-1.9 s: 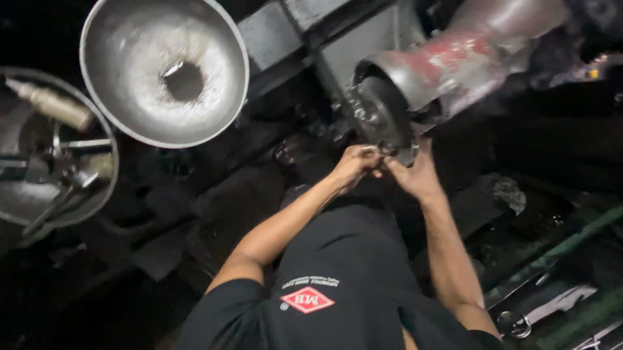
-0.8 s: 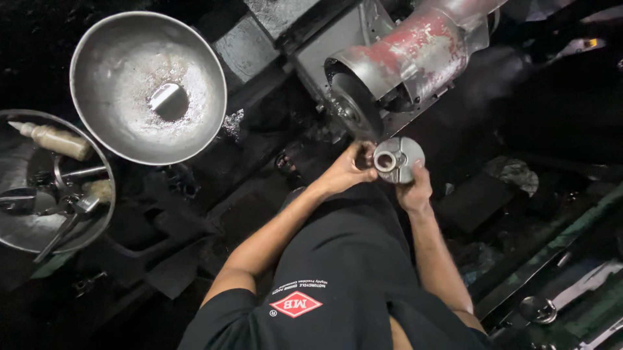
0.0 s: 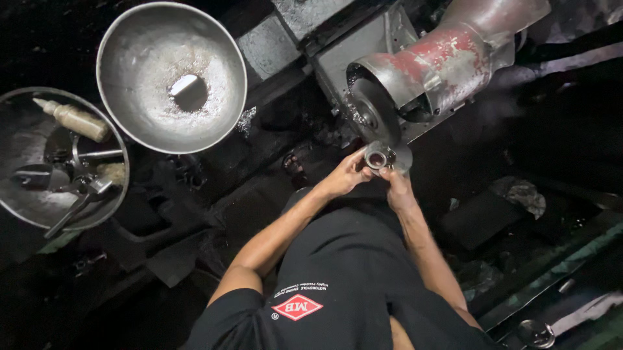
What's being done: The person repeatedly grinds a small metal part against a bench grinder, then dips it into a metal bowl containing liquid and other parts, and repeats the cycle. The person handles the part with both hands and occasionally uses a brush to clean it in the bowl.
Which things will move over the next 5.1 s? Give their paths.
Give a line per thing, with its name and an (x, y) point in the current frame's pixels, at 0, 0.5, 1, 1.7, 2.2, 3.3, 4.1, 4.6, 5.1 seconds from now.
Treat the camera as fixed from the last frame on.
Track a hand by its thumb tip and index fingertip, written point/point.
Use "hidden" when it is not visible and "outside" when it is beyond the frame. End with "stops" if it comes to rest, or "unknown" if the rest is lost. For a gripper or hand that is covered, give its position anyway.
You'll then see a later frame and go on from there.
round steel crankshaft half with shaft: (388, 158) (382, 156) (369, 156) (378, 182) (377, 159) (358, 155) (364, 160) (361, 176) (375, 163)
left hand: (376, 173)/(383, 146) (368, 167)/(377, 149) (362, 155)/(365, 152) (351, 193)/(374, 162) (366, 167)/(364, 150) (353, 165)/(352, 147) (353, 177)/(354, 152) (346, 177)/(353, 163) (357, 162)/(360, 164)
right hand: (385, 171)/(379, 156) (374, 171)/(370, 163) (362, 158)/(352, 157) (402, 199)/(373, 179) (415, 154)/(371, 161) (394, 152)/(358, 162) (398, 165)/(359, 163) (396, 172)/(360, 168) (363, 171)/(374, 151)

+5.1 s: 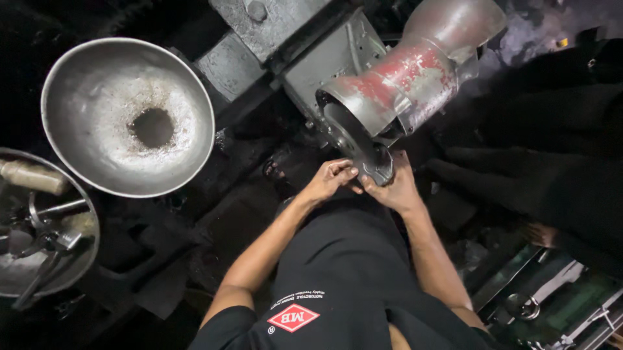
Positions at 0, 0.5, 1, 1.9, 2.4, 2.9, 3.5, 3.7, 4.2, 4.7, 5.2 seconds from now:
round steel crankshaft half with shaft: (376, 169) (387, 170) (398, 192) (373, 167) (389, 183) (388, 168) (381, 165) (391, 165) (375, 163) (375, 155) (372, 162)
left hand: (357, 171)/(361, 172) (365, 174)/(369, 176) (369, 205)/(369, 195) (356, 165)/(367, 161) (376, 191)/(379, 167) (375, 173)/(373, 175) (363, 167)/(373, 171) (371, 167)/(382, 169) (358, 175)/(361, 150) (360, 167)/(365, 148) (353, 178)/(367, 153)
right hand: (364, 180)/(372, 158) (376, 179)/(376, 167) (403, 205)/(396, 177) (397, 155)/(370, 162) (413, 180)/(390, 166) (409, 165)/(379, 164) (411, 160)/(372, 165) (409, 166)/(384, 163) (407, 150)/(371, 167) (401, 146)/(374, 166) (395, 162)/(374, 183)

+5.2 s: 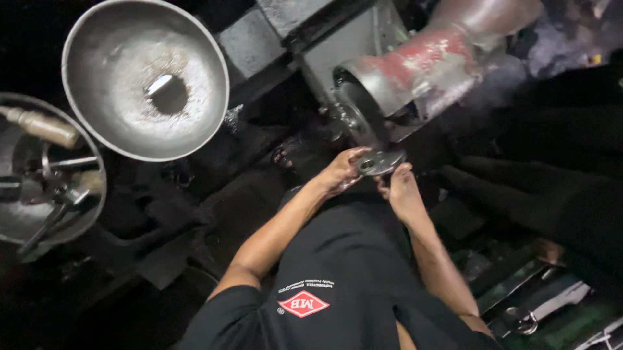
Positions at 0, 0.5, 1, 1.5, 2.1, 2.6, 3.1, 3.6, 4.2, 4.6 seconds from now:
round steel crankshaft half with shaft: (380, 162) (366, 161) (365, 159) (384, 157) (362, 155) (359, 159) (364, 159) (370, 180) (350, 167) (367, 164)
left hand: (359, 176)/(373, 153) (347, 173)/(357, 153) (354, 166)/(355, 156) (371, 161)/(370, 158) (352, 166)/(351, 158) (355, 175)/(355, 160) (360, 167)/(351, 164) (358, 201)/(358, 181) (349, 180)/(343, 172) (366, 173)/(357, 169)
right hand: (404, 165)/(378, 183) (375, 167)/(368, 171) (378, 162)/(373, 173) (395, 155)/(388, 160) (371, 157)/(364, 169) (373, 157)/(364, 173) (377, 156)/(370, 172) (380, 178)/(366, 193) (365, 170)/(357, 181) (381, 167)/(370, 179)

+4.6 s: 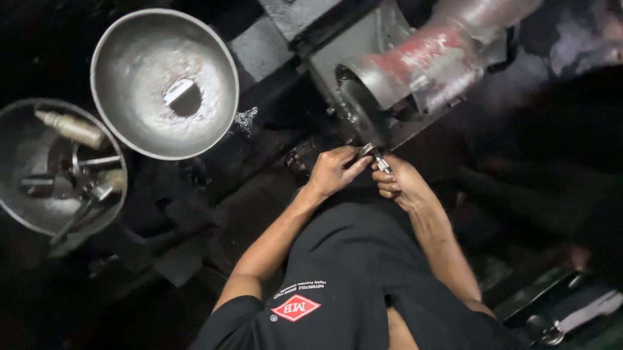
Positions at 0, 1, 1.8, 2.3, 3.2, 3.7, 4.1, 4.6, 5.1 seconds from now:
round steel crankshaft half with shaft: (369, 153) (350, 151) (385, 152) (346, 153) (350, 161) (360, 174) (348, 155) (350, 156) (358, 158)
left hand: (368, 161)/(358, 158) (349, 167)/(344, 156) (375, 166)/(370, 154) (341, 168)/(342, 155) (348, 161)/(338, 164) (349, 190)/(352, 168) (343, 172)/(340, 164) (347, 166)/(334, 170) (354, 164)/(341, 164)
right hand: (383, 156)/(373, 168) (365, 155)/(360, 170) (385, 167)/(381, 171) (360, 155)/(347, 171) (362, 160)/(353, 176) (367, 182)/(359, 186) (366, 155)/(355, 171) (367, 157)/(358, 173) (373, 160)/(362, 175)

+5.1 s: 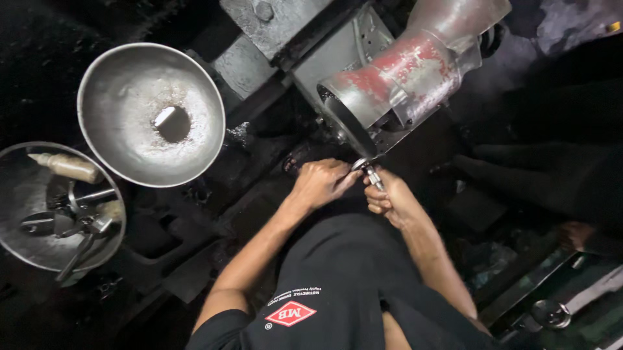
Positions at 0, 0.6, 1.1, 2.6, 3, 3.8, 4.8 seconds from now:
round steel crankshaft half with shaft: (363, 166) (348, 166) (355, 164) (367, 183) (400, 183) (383, 179) (373, 155)
left hand: (359, 174)/(346, 174) (342, 181)/(340, 166) (355, 169)/(340, 172) (364, 202)/(364, 188) (396, 204)/(397, 183) (379, 198)/(378, 179) (376, 160)/(366, 160)
right hand: (379, 167)/(368, 183) (361, 171)/(355, 185) (370, 166)/(365, 181) (384, 182)/(375, 199) (410, 179)/(411, 201) (396, 177)/(387, 200) (385, 156)/(383, 174)

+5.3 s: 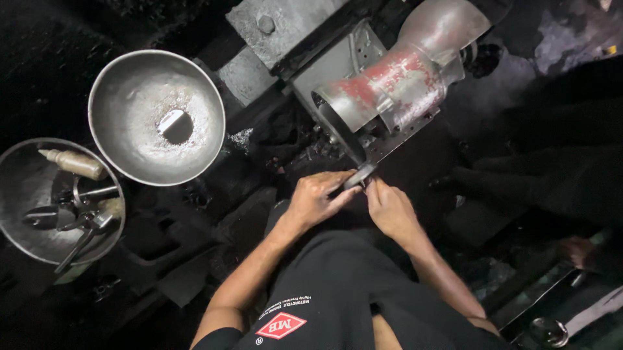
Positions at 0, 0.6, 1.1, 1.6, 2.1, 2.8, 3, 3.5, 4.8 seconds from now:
round steel crankshaft half with shaft: (358, 178) (350, 168) (361, 175) (348, 174) (349, 176) (348, 176) (344, 173) (353, 174) (350, 166)
left hand: (354, 191)/(351, 175) (349, 178)/(342, 178) (361, 170)/(348, 167) (348, 181)/(339, 178) (347, 193)/(343, 177) (346, 190)/(343, 176) (346, 183)/(341, 174) (355, 178)/(341, 179) (351, 170)/(342, 169)
right hand: (370, 183)/(366, 194) (364, 171)/(357, 188) (371, 174)/(372, 190) (364, 174)/(357, 190) (363, 176)/(359, 191) (362, 175)/(358, 188) (362, 176)/(358, 186) (367, 181)/(363, 190) (363, 172)/(360, 183)

